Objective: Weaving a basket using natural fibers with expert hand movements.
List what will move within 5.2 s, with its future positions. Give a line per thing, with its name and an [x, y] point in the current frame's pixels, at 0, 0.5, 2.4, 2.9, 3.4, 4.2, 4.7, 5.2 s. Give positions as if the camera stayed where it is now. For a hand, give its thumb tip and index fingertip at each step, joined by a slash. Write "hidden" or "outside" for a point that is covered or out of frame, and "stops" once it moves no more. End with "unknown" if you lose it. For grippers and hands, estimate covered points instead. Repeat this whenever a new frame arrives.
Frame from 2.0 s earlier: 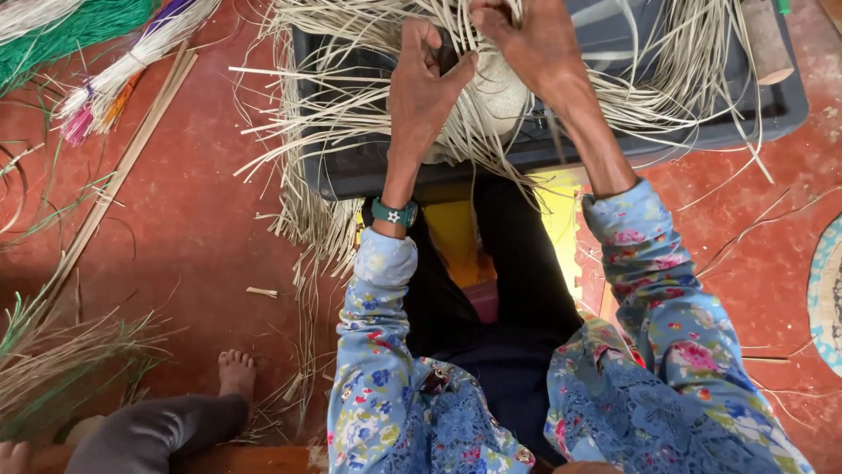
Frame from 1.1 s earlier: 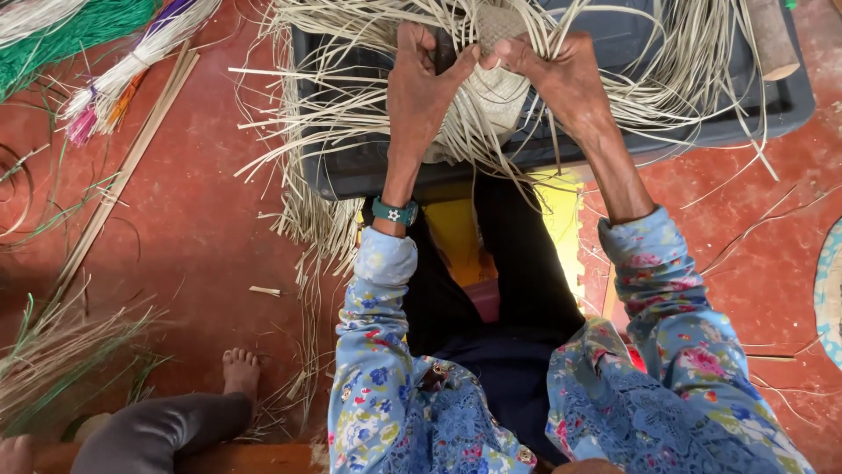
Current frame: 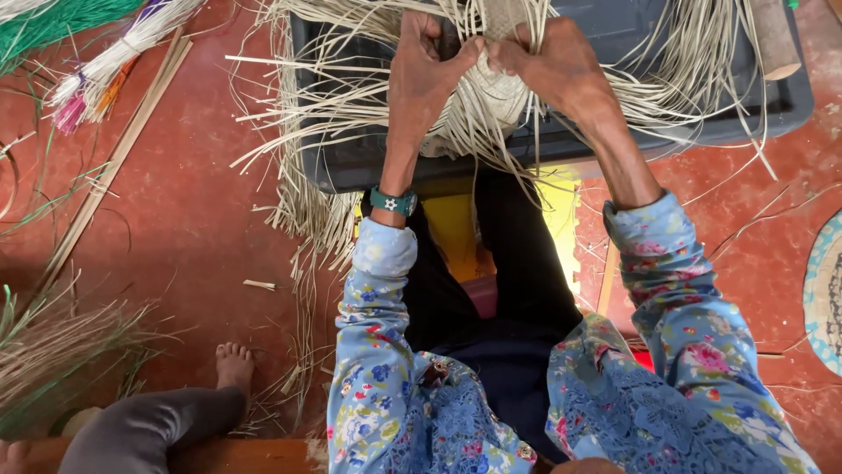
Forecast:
left hand: [477, 43]/[440, 46] [476, 44]/[440, 44] [481, 42]/[441, 41] [482, 43]/[445, 36] [477, 42]/[442, 37] [484, 39]/[440, 43] [490, 39]/[446, 44] [487, 35]/[449, 18]

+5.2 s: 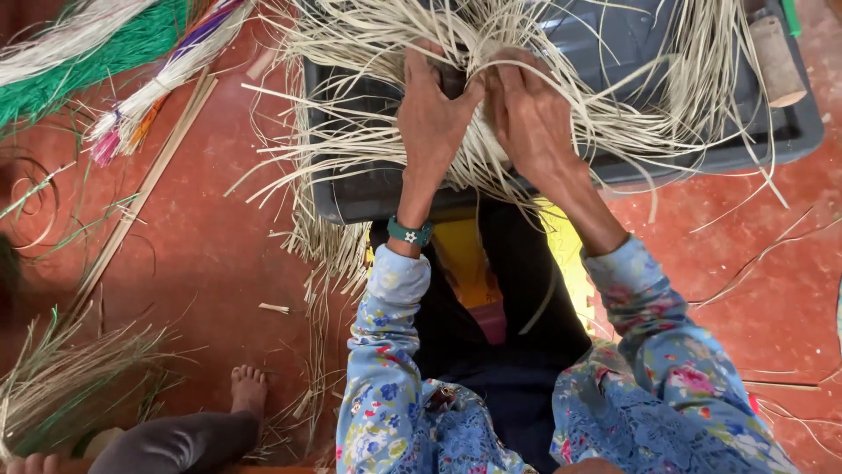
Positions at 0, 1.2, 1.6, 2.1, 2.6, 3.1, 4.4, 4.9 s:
left hand: [481, 74]/[445, 60] [407, 4]/[403, 4] [428, 26]/[400, 9] [472, 71]/[446, 66] [478, 72]/[448, 66] [485, 75]/[454, 74] [472, 65]/[421, 35] [403, 78]/[382, 74]
right hand: [500, 79]/[496, 57] [487, 88]/[500, 39] [486, 91]/[500, 42] [501, 82]/[490, 62] [496, 74]/[481, 61] [499, 72]/[483, 67] [540, 102]/[534, 89] [526, 129]/[530, 96]

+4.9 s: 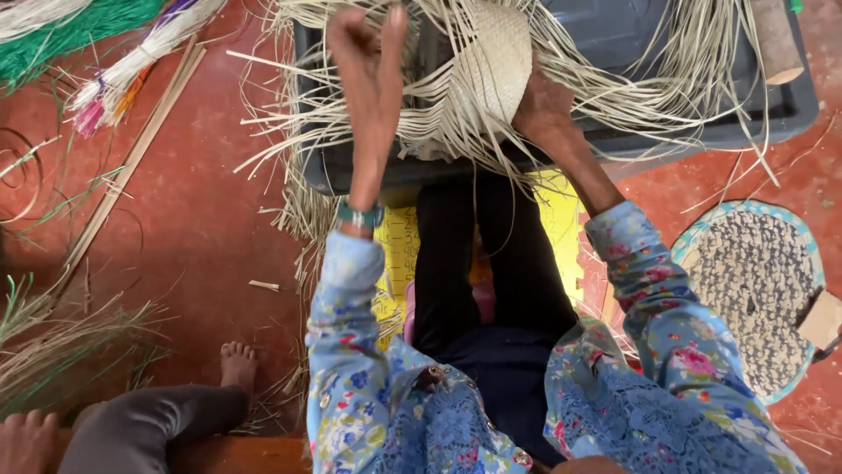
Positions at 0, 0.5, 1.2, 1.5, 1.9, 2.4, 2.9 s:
partly woven straw basket: [487, 68] [488, 76] [491, 79] [490, 70] [504, 75] [531, 171] [544, 209]
left hand: [398, 30]/[377, 29] [398, 100]/[424, 85] [408, 84]/[425, 58] [417, 72]/[412, 71] [428, 68]/[420, 58] [456, 165]/[452, 161] [468, 211]/[460, 195]
right hand: [523, 103]/[528, 68] [534, 112]/[553, 61] [527, 104]/[519, 92] [524, 104]/[519, 98] [531, 109]/[527, 108] [554, 194]/[562, 204] [570, 224]/[576, 231]

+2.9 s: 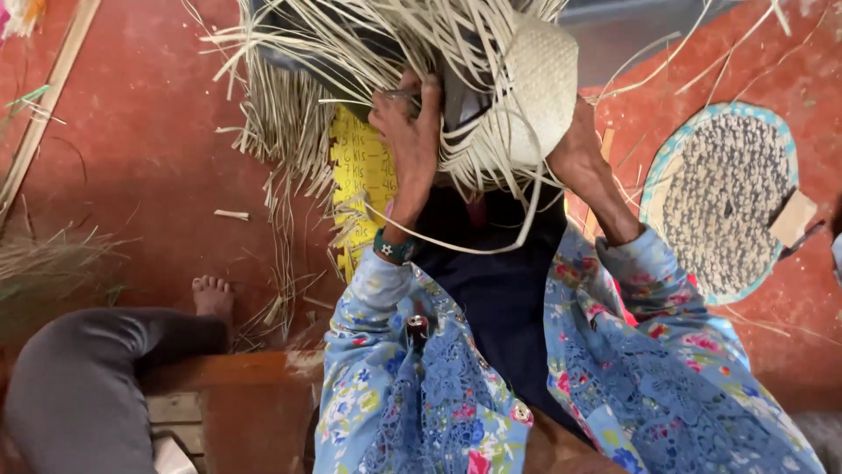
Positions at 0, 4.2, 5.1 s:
partly woven straw basket: [521, 92] [492, 117] [500, 118]
left hand: [435, 87]/[428, 83] [482, 123]/[455, 119] [480, 131]/[463, 120]
right hand: [551, 117]/[558, 123] [508, 61]/[526, 75] [497, 130]/[497, 122]

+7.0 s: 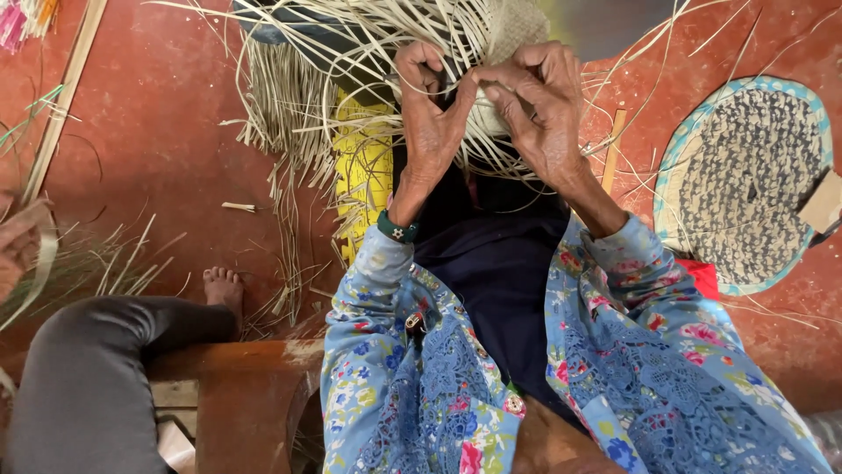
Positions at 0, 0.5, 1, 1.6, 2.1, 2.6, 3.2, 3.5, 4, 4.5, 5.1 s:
partly woven straw basket: [497, 66] [495, 73] [496, 69] [503, 64] [501, 72] [506, 77] [493, 79] [492, 80] [489, 78] [481, 82] [482, 82]
left hand: [474, 70]/[442, 66] [473, 67]/[441, 61] [477, 67]/[438, 55] [477, 73]/[443, 60] [467, 103]/[441, 92] [449, 106]/[447, 83] [459, 102]/[443, 73] [456, 100]/[440, 80] [452, 98]/[434, 70] [451, 101]/[431, 63] [449, 103]/[439, 88]
right hand: [489, 84]/[480, 65] [475, 54]/[482, 60] [550, 1]/[582, 29] [425, 163]/[427, 153] [402, 193]/[385, 186] [491, 87]/[470, 86] [465, 65]/[444, 50] [464, 58]/[447, 53] [471, 69]/[460, 61] [480, 74]/[461, 61] [458, 75]/[453, 70]

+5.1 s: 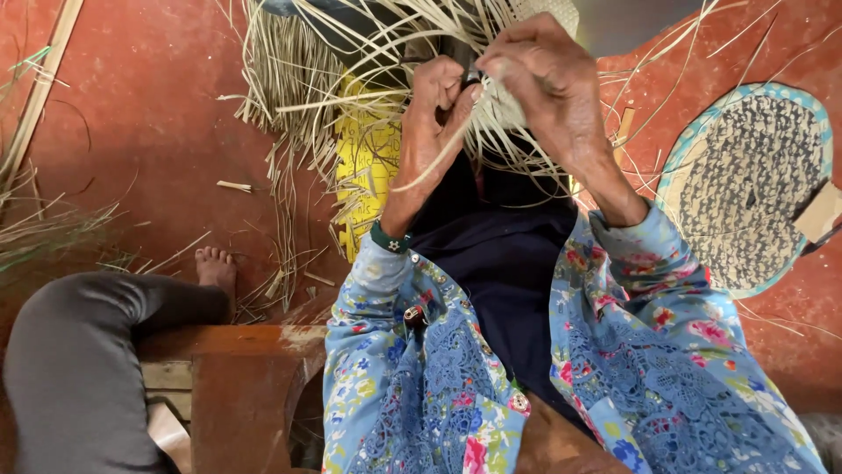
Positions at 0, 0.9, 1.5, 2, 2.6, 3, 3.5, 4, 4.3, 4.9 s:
partly woven straw basket: [510, 71] [525, 65] [527, 59] [524, 55] [524, 56] [517, 62] [519, 55] [522, 51] stops
left hand: [471, 92]/[463, 75] [481, 82]/[465, 51] [481, 86]/[474, 61] [477, 86]/[468, 51] [483, 91]/[480, 62] [487, 93]/[485, 73] [488, 84]/[490, 70] [483, 81]/[474, 61] [492, 79]/[464, 88] [491, 84]/[482, 58]
right hand: [490, 62]/[484, 56] [543, 116]/[523, 112] [518, 117]/[539, 149] [525, 124]/[506, 103] [506, 114]/[502, 110] [528, 48]/[537, 53] [487, 68]/[490, 54] [554, 68]/[538, 87] [528, 107]/[515, 116] [504, 56]/[498, 47]

